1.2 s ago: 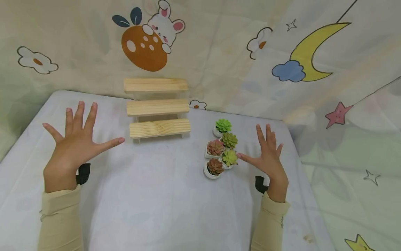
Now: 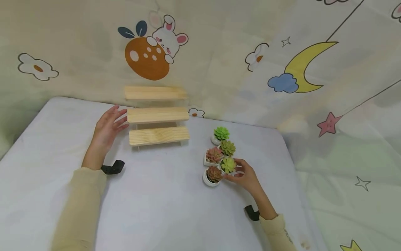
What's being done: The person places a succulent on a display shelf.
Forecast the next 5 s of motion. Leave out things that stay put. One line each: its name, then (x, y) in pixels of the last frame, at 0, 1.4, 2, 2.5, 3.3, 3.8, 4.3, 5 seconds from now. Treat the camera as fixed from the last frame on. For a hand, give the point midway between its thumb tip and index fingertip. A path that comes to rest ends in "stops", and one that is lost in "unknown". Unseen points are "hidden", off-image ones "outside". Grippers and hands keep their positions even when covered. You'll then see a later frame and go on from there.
pale green succulent in round white pot: (227, 167) (238, 157) (205, 119) (172, 94) (146, 86) stops
left hand: (118, 108) (128, 116) stops
right hand: (230, 168) (238, 158) (205, 120) (171, 95) (147, 87) (156, 91) (195, 104) (233, 139)

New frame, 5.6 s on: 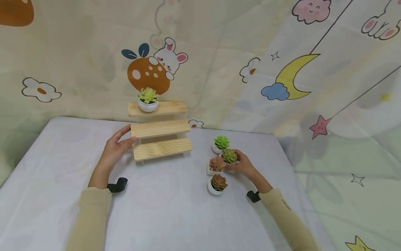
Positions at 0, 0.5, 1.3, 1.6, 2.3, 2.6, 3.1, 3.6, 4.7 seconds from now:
olive green succulent in round white pot: (229, 158) (235, 155) (207, 119) (192, 110) (174, 98) (170, 98) stops
right hand: (228, 160) (235, 157) (205, 121) (190, 111) (172, 100) (170, 100) (190, 105) (218, 119) (222, 146)

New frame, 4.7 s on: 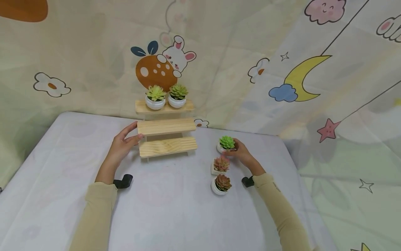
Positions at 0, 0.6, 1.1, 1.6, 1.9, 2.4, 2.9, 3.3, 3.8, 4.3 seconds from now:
bright green succulent in round white pot: (226, 145) (228, 133) (203, 119) (168, 121) (161, 122) stops
right hand: (227, 146) (226, 135) (201, 121) (168, 122) (160, 124) (160, 124) (183, 130) (209, 136) (232, 158) (226, 184)

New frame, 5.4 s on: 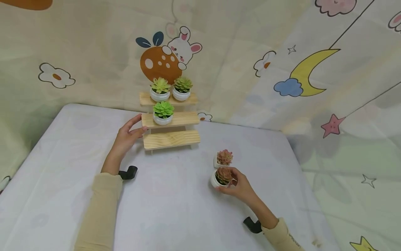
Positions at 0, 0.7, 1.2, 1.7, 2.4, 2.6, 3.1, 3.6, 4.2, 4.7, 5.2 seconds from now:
brown succulent in round white pot: (222, 178) (207, 124) (189, 113) (184, 113) stops
pink succulent in square white pot: (223, 159) (223, 159) (223, 159) (223, 159) (223, 159) (223, 159) (223, 159) (225, 160) (223, 148) (195, 135) (177, 134)
right hand: (221, 179) (206, 123) (188, 113) (183, 114) (195, 118) (208, 126) (227, 156) (226, 162) (223, 149) (195, 135) (178, 135)

